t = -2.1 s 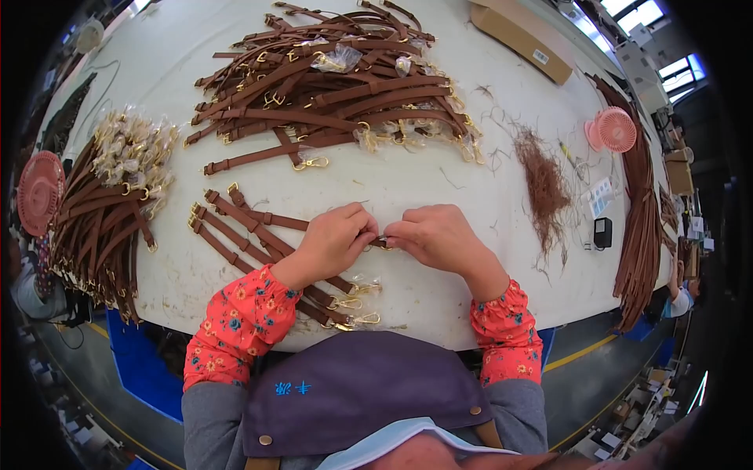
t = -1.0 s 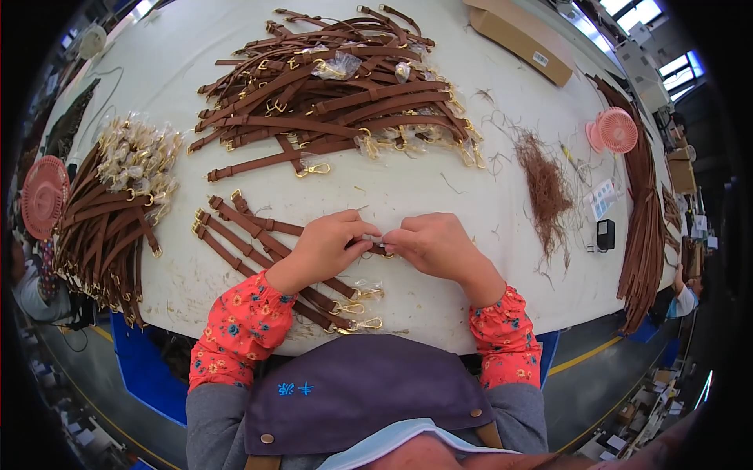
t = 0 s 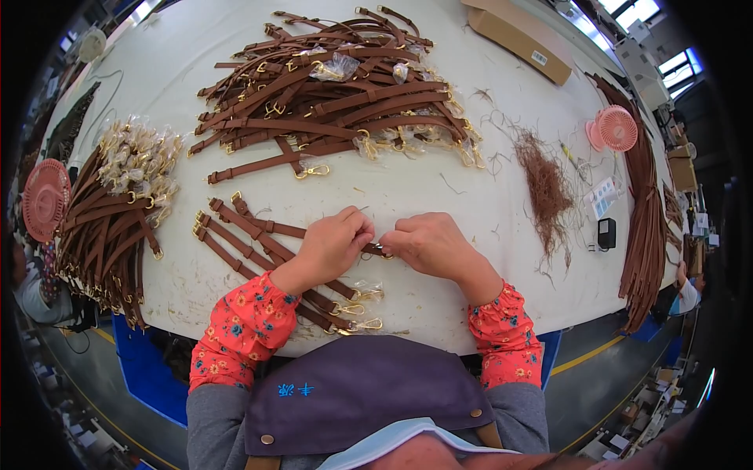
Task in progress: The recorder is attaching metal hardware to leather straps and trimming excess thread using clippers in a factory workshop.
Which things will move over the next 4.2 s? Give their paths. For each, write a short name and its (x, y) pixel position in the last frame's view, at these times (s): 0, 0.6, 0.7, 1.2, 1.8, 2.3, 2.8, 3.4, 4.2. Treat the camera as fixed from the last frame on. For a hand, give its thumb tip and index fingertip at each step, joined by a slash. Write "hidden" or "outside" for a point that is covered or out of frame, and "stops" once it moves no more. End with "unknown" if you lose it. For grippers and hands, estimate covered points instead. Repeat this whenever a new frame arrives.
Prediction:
small black thread snips: hidden (411, 253) (408, 261) (390, 240) (382, 239) (383, 240) (378, 239) (376, 240) hidden
left hand: (366, 241)/(365, 235) (358, 239)/(357, 234) (357, 248)/(355, 237) (365, 236)/(373, 229) (372, 236)/(369, 233) (362, 235)/(365, 220) (362, 238)/(360, 234) (363, 243)/(364, 238) (363, 235)/(361, 231)
right hand: (389, 249)/(397, 246) (413, 255)/(415, 240) (410, 259)/(409, 243) (395, 241)/(397, 233) (392, 244)/(398, 241) (392, 243)/(397, 239) (388, 243)/(397, 239) (387, 244)/(389, 237) (387, 244)/(394, 242)

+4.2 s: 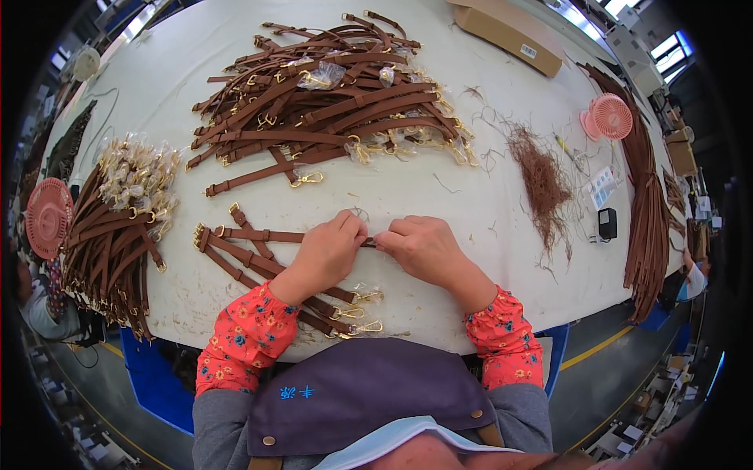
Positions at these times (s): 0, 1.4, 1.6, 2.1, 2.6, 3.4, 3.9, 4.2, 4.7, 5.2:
small black thread snips: hidden (407, 217) (405, 217) (426, 199) hidden hidden (380, 175) (407, 161) (422, 171) (415, 149)
brown leather strap with gold clasp: (306, 239) (307, 273) stops
brown leather strap with gold buckle: (284, 168) (297, 195) (297, 194) (297, 201) (297, 201) (297, 201) (297, 201) (295, 205) (294, 198) (282, 205)
brown leather strap with gold clasp: hidden hidden hidden (305, 220) (310, 220) (317, 220) (316, 220) (308, 210) (299, 198) (285, 206)
left hand: (360, 239)/(358, 235) (304, 187)/(315, 178) (334, 161)/(340, 145) (357, 215)/(367, 199) (351, 220)/(368, 194) (361, 221)/(376, 199) (364, 225)/(381, 207) (356, 210)/(366, 187) (337, 196)/(342, 192) (322, 199)/(333, 182)
right hand: (384, 247)/(391, 244) (395, 219)/(393, 207) (392, 220)/(391, 210) (411, 200)/(412, 191) (384, 168)/(395, 170) (384, 162)/(393, 164) (388, 180)/(393, 173) (396, 168)/(406, 157) (407, 174)/(416, 161) (405, 152)/(411, 128)

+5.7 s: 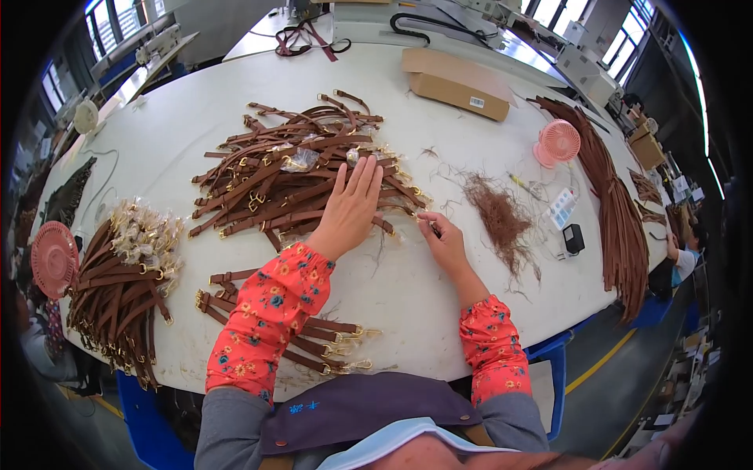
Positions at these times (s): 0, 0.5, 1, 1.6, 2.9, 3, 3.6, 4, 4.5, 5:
small black thread snips: (433, 227) (444, 213) (425, 218) (399, 224) hidden hidden (384, 197) (383, 213) (323, 273) (352, 246)
bunch of brown straps with wrapped clasps: (324, 216) (344, 182) (326, 268) (321, 269) (322, 274) (322, 274) (318, 277) (297, 307) stops
left hand: (376, 210)/(380, 171) (360, 184)/(371, 163) (339, 273)/(351, 259) (336, 271)/(350, 255) (345, 275)/(354, 261) (345, 275)/(355, 262) (337, 277)/(350, 265) (310, 301)/(322, 287) stops
right hand: (418, 224)/(420, 217) (433, 205)/(424, 208) (410, 213)/(406, 213) (383, 224)/(393, 214) (366, 232)/(373, 237) (361, 236)/(368, 240) (368, 207)/(378, 186) (371, 217)/(378, 203) (329, 277)/(329, 268) (329, 279)/(329, 270)

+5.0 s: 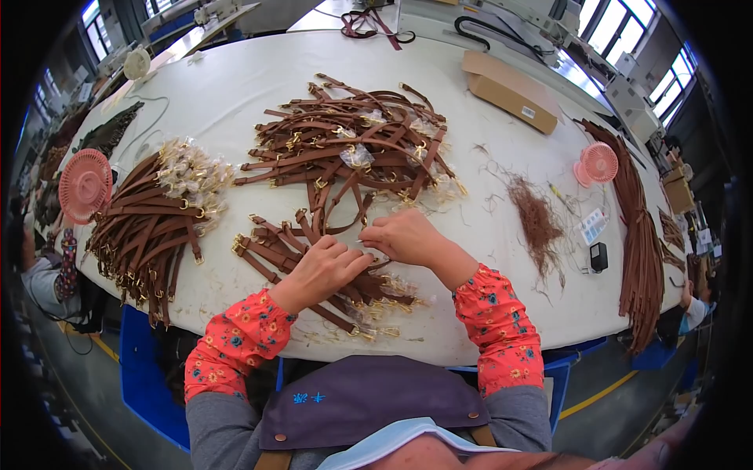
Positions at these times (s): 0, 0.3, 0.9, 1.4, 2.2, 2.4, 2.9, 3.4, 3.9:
small black thread snips: (398, 218) (417, 207) (428, 174) (431, 203) (452, 131) (446, 152) (432, 200) hidden hidden
bunch of brown straps with wrapped clasps: (332, 270) (315, 250) (309, 246) (360, 207) (346, 242) (347, 238) (364, 197) stops
brown leather strap with gold hook: hidden hidden hidden (429, 156) (436, 127) (369, 153) (332, 154) (331, 162) (330, 162)
left hand: (350, 269)/(366, 256) (320, 240)/(337, 217) (314, 238)/(330, 231) (388, 201)/(416, 179) (373, 248)/(381, 242) (372, 242)/(380, 236) (388, 198)/(407, 177) (391, 201)/(400, 192) (392, 202)/(401, 193)
right hand: (371, 245)/(372, 237) (402, 214)/(408, 198) (421, 178)/(429, 158) (421, 204)/(420, 184) (431, 124)/(434, 116) (378, 134)/(377, 125) (423, 200)/(418, 193) (415, 182)/(420, 193) (416, 183)/(419, 190)

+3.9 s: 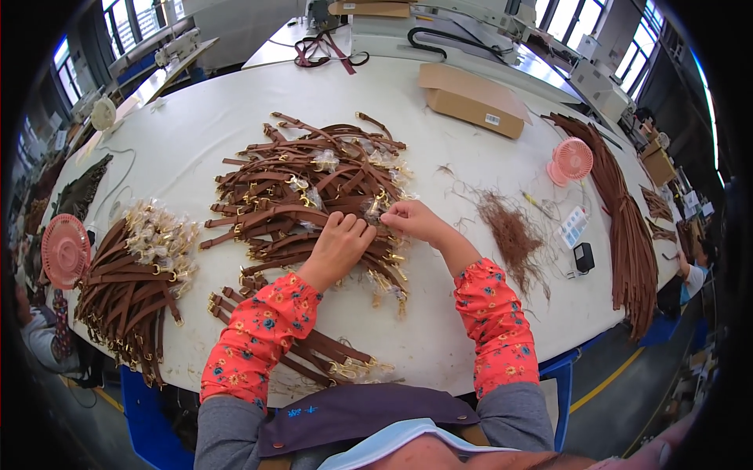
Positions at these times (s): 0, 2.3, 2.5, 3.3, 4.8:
small black thread snips: hidden (363, 271) (371, 266) (305, 230) (329, 213)
bunch of brown straps with wrapped clasps: (329, 243) (129, 232) (152, 255) (185, 297) (104, 305)
left hand: (359, 241)/(367, 231) (121, 205)/(125, 190) (120, 227)/(125, 212) (160, 289)/(188, 284) (82, 304)/(70, 273)
right hand: (381, 217)/(386, 224) (361, 278)/(358, 271) (363, 272)/(360, 262) (288, 235)/(293, 253) (313, 212)/(307, 206)

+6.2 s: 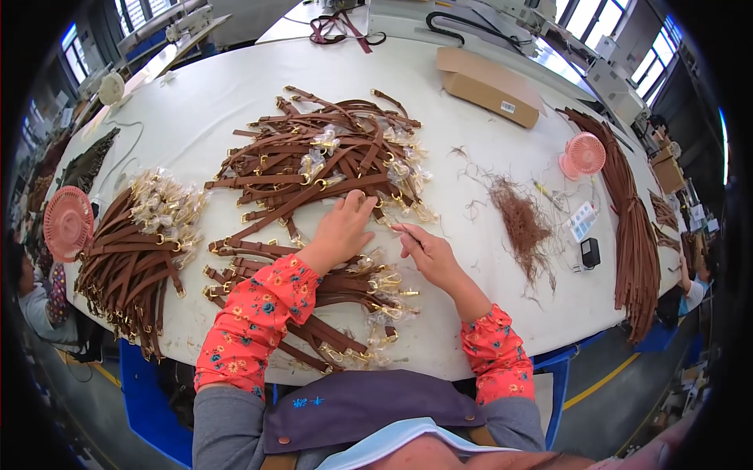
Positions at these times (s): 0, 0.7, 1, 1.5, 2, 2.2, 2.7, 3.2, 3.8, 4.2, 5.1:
small black thread snips: (408, 237) (381, 208) (392, 193) (393, 238) (402, 230) (405, 227) (415, 219) (356, 233) (402, 210) stops
brown strap with plastic-wrapped clasp: hidden (293, 249) (296, 255) (306, 254) (304, 255) (303, 256) (295, 270) (295, 270) (299, 269) hidden hidden
left hand: (362, 226)/(371, 198) (335, 232)/(351, 214) (343, 240)/(359, 220) (351, 234)/(349, 216) (356, 240)/(360, 223) (355, 240)/(361, 223) (355, 274)/(368, 265) (353, 276)/(365, 267) (340, 196)/(350, 169) (364, 148)/(378, 143) (267, 157)/(261, 134)
right hand: (400, 239)/(393, 227) (382, 214)/(384, 199) (382, 202)/(387, 188) (381, 241)/(385, 235) (387, 214)/(383, 206) (385, 212)/(380, 208) (404, 219)/(408, 207) (362, 238)/(361, 228) (397, 213)/(401, 194) (395, 214)/(395, 196) (398, 210)/(399, 200)

